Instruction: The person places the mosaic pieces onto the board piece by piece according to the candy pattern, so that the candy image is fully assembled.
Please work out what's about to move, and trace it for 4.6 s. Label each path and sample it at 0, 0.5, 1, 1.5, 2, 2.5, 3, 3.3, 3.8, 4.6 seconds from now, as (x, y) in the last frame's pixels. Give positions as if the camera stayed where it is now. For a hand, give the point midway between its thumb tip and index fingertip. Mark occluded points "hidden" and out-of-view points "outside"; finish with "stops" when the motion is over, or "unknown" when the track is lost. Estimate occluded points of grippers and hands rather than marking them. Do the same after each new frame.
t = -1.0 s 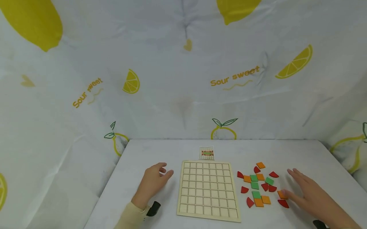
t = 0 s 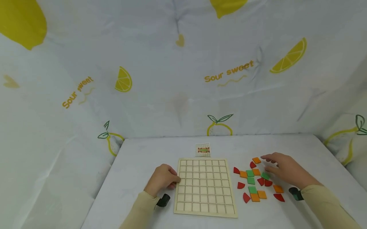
red quarter-circle tile: (252, 165) (252, 165) (252, 165) (248, 165) (232, 171) (226, 175) stops
right hand: (268, 166) (259, 165) (258, 165) (254, 166) (237, 173) (232, 177) stops

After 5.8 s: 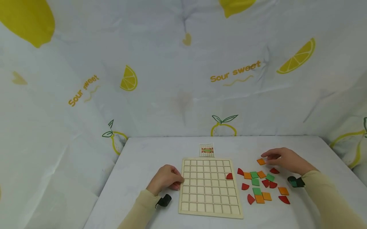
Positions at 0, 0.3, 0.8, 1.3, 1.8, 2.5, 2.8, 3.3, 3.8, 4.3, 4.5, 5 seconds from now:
orange square tile: (261, 162) (261, 162) (262, 162) (255, 163) (238, 176) (232, 182) stops
right hand: (269, 161) (267, 161) (267, 163) (260, 164) (243, 178) (237, 185) (236, 185) (236, 185) (245, 178) (277, 168) (280, 168) (280, 170)

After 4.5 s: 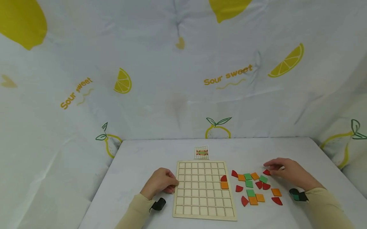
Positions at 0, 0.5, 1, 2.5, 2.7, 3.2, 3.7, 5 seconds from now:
red quarter-circle tile: (267, 172) (267, 172) (264, 173) (227, 192) stops
right hand: (273, 170) (273, 172) (270, 173) (233, 195) (232, 195) (231, 196) (231, 195) (237, 174)

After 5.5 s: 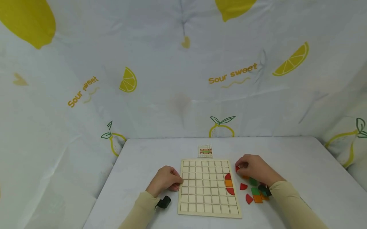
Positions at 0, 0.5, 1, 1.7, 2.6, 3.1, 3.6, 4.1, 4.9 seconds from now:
red quarter-circle tile: (237, 169) (226, 171) (220, 174) stops
right hand: (241, 171) (229, 173) (223, 177) (224, 178) (263, 173) (276, 177) (276, 178) (275, 178) (273, 176)

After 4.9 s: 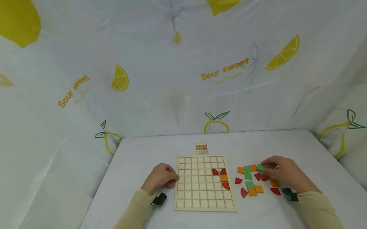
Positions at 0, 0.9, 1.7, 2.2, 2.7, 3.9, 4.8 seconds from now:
green square tile: (260, 167) (220, 178) (217, 179) stops
right hand: (267, 170) (226, 181) (222, 182) (223, 181) (225, 181) (273, 181) (262, 179)

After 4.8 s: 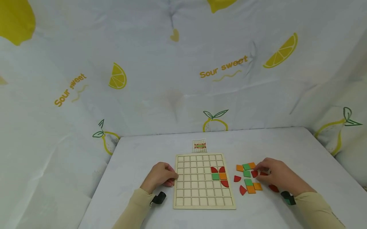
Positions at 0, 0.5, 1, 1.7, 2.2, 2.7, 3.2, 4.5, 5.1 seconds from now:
red quarter-circle tile: (255, 174) (253, 174) (249, 174) (220, 180) (216, 183) stops
right hand: (261, 176) (258, 176) (252, 176) (222, 185) (220, 187) (221, 187) (221, 187) (261, 169) (251, 168)

